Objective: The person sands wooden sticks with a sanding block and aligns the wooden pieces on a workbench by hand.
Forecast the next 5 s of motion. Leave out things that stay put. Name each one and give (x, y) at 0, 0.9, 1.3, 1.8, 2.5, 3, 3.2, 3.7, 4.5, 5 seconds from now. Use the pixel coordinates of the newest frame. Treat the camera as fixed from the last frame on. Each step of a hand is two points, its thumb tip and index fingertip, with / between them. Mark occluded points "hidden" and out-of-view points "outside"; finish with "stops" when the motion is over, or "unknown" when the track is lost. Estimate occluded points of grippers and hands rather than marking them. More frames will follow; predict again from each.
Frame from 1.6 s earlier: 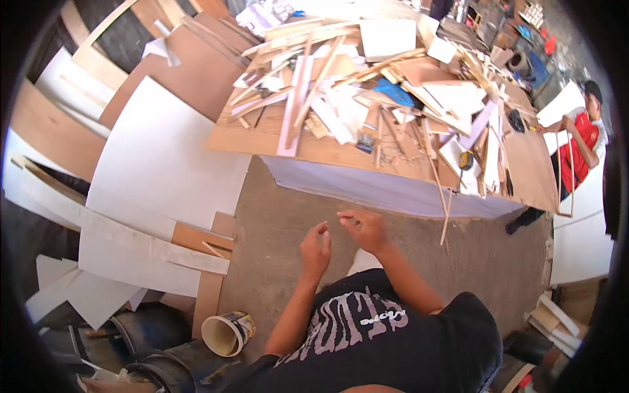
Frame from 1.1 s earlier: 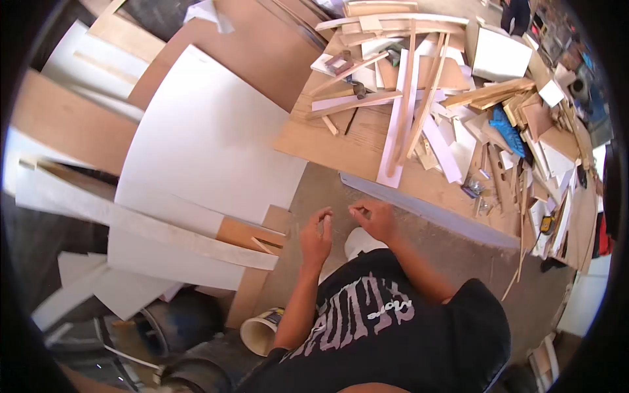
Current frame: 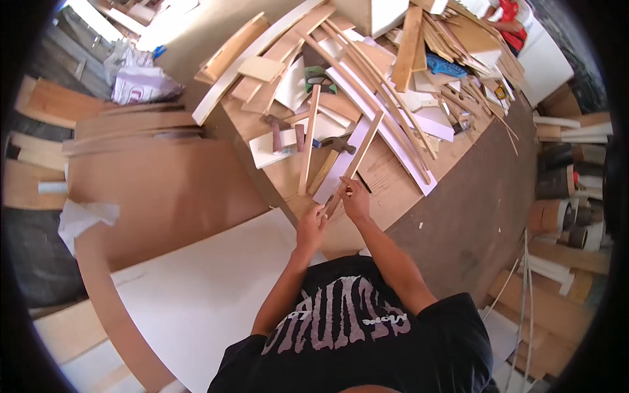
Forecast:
wooden stick: (357, 160) (351, 158) (353, 133) (334, 130) (328, 133) (344, 142) (349, 142) (334, 124) (348, 134) (351, 127)
maroon sandpaper block: (287, 139) (287, 139) (287, 139) (287, 139) (287, 139) (287, 139) (287, 139) (293, 137) (293, 124) (273, 105)
left hand: (325, 216)/(322, 206) (351, 140)/(351, 131) (354, 105)/(359, 99) (309, 86)/(314, 83) (273, 88)/(269, 86) (292, 125)/(292, 113) (287, 132)/(287, 119) (291, 156)/(298, 121) (288, 133)/(293, 113) (263, 94)/(290, 89)
right hand: (341, 190)/(342, 177) (373, 198)/(378, 185) (356, 172)/(363, 163) (357, 150)/(366, 138) (327, 120)/(330, 120) (318, 131)/(327, 125) (328, 136)/(335, 133) (314, 128)/(323, 124) (322, 124)/(331, 123) (327, 91)/(354, 86)

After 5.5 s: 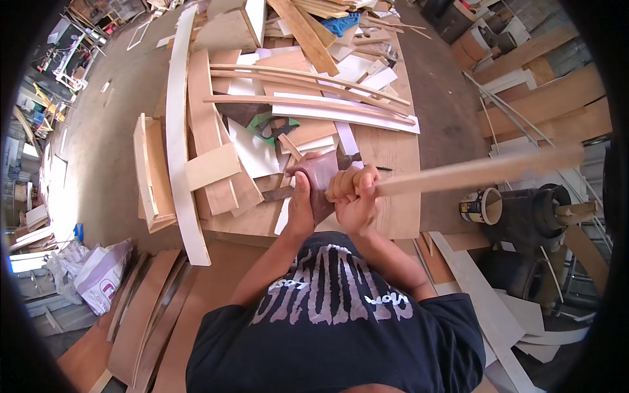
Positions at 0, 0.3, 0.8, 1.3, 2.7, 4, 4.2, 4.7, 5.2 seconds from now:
wooden stick: (457, 176) (461, 210) (465, 203) (456, 178) (492, 185) (394, 215) (384, 175) (355, 225) (376, 200)
maroon sandpaper block: (317, 183) (325, 184) (323, 188) (316, 182) (353, 187) (256, 196) (263, 210) (246, 195) (258, 200)
left hand: (293, 174)/(322, 156) (302, 175)/(326, 156) (302, 179)/(322, 160) (301, 175)/(315, 156) (358, 188)/(349, 158) (240, 201)/(253, 174) (244, 216)/(258, 182) (210, 194)/(240, 166) (231, 194)/(255, 169)
right hand: (372, 177)/(359, 190) (368, 184)/(356, 185) (370, 186)/(356, 188) (373, 174)/(360, 183) (419, 188)/(401, 187) (269, 213)/(270, 207) (302, 172)/(286, 181) (260, 208)/(268, 219) (279, 176)/(283, 192)

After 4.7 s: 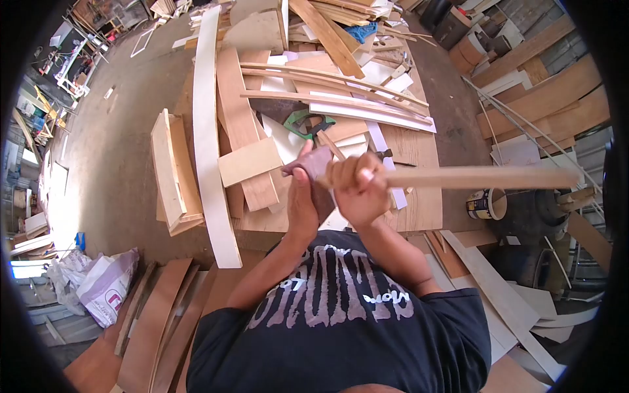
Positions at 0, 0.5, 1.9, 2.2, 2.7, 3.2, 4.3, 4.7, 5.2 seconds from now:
wooden stick: (452, 178) (455, 163) (449, 167) (444, 162) (444, 144) (453, 166) (461, 150) (460, 146) (458, 154)
maroon sandpaper block: (316, 177) (323, 183) (320, 151) (319, 148) (320, 158) (321, 150) (322, 146) (328, 154) (316, 148)
left hand: (292, 169)/(309, 148) (308, 173)/(318, 154) (302, 143)/(319, 131) (296, 137)/(316, 124) (301, 148)/(317, 136) (299, 137)/(321, 127) (303, 137)/(320, 123) (310, 144)/(328, 127) (289, 139)/(307, 119)
right hand: (369, 172)/(365, 188) (372, 148)/(369, 166) (363, 146)/(362, 161) (362, 138)/(359, 152) (362, 133)/(359, 148) (359, 136)/(358, 150) (365, 136)/(366, 152) (377, 125)/(373, 140) (368, 138)/(367, 155)

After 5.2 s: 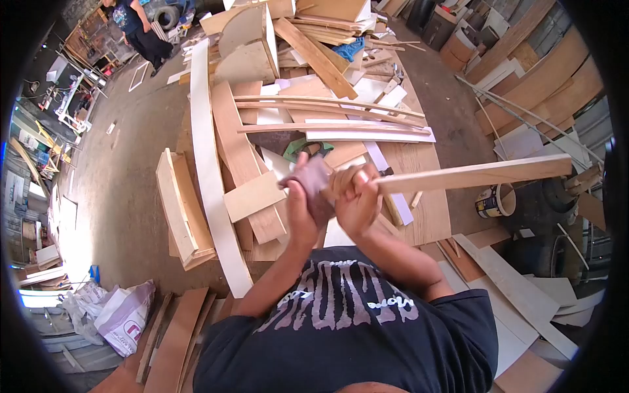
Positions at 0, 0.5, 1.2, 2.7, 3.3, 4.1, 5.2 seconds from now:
wooden stick: (452, 178) (431, 158) (416, 167) (402, 132) (357, 118) (366, 115) (340, 114)
maroon sandpaper block: (313, 187) (322, 197) (322, 216) (322, 214) (326, 220) (320, 214) (323, 209)
left hand: (285, 183)/(301, 157) (292, 191)/(310, 158) (281, 197)/(320, 170) (299, 205)/(322, 177) (304, 203)/(331, 183) (297, 198)/(320, 180) (316, 203)/(327, 182)
right hand: (360, 175)/(361, 190) (415, 146)/(402, 164) (388, 163)/(366, 176) (352, 157)/(358, 170) (343, 144)/(345, 157) (345, 142)/(347, 151) (331, 154)/(327, 147)

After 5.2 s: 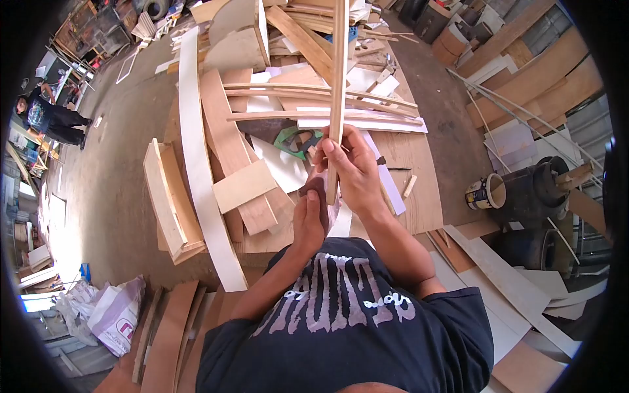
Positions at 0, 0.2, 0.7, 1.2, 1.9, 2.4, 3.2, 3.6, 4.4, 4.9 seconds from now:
wooden stick: (338, 98) (340, 95) (346, 95) (394, 108) (481, 191) (496, 165) (501, 147) (485, 133) (475, 184) (456, 209)
maroon sandpaper block: (318, 197) (319, 198) (324, 200) (321, 205) (359, 202) (401, 197) (420, 173) (397, 180) (345, 201) (309, 193)
left hand: (311, 190)/(321, 170) (306, 191)/(327, 178) (309, 192)/(326, 175) (304, 195)/(317, 172) (342, 195)/(348, 172) (391, 186)/(389, 168) (416, 164)/(405, 151) (390, 172)/(382, 156) (326, 188)/(336, 168) (284, 182)/(308, 159)
right hand: (329, 139)/(324, 132) (326, 134)/(326, 126) (329, 137)/(331, 126) (384, 140)/(365, 121) (440, 194)/(418, 202) (463, 164)/(452, 175) (473, 146)/(466, 159) (453, 139)/(446, 156) (416, 175)/(403, 190) (379, 206)/(366, 220)

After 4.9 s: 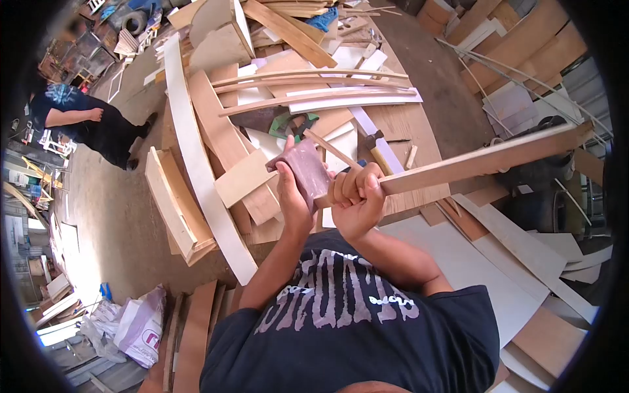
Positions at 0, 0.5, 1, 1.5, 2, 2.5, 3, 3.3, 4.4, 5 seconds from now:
wooden stick: (454, 168) (451, 157) (460, 188) (459, 169) (462, 199) (436, 153) (428, 130) (422, 130) (416, 108) (395, 123)
maroon sandpaper block: (305, 172) (311, 181) (313, 180) (324, 199) (316, 197) (313, 206) (333, 203) (350, 206) (346, 201) (318, 212)
left hand: (278, 165)/(299, 139) (280, 171)/(300, 146) (285, 171)/(307, 149) (299, 185)/(316, 162) (289, 188)/(309, 164) (279, 208)/(299, 163) (309, 201)/(322, 163) (331, 196)/(345, 164) (322, 182)/(348, 165) (292, 206)/(313, 173)
right hand: (374, 175)/(363, 190) (374, 158)/(364, 175) (377, 189)/(368, 203) (386, 167)/(373, 179) (375, 198)/(366, 209) (429, 141)/(417, 162) (430, 147)/(400, 153) (409, 140)/(391, 147) (392, 119)/(389, 129) (391, 136)/(360, 128)

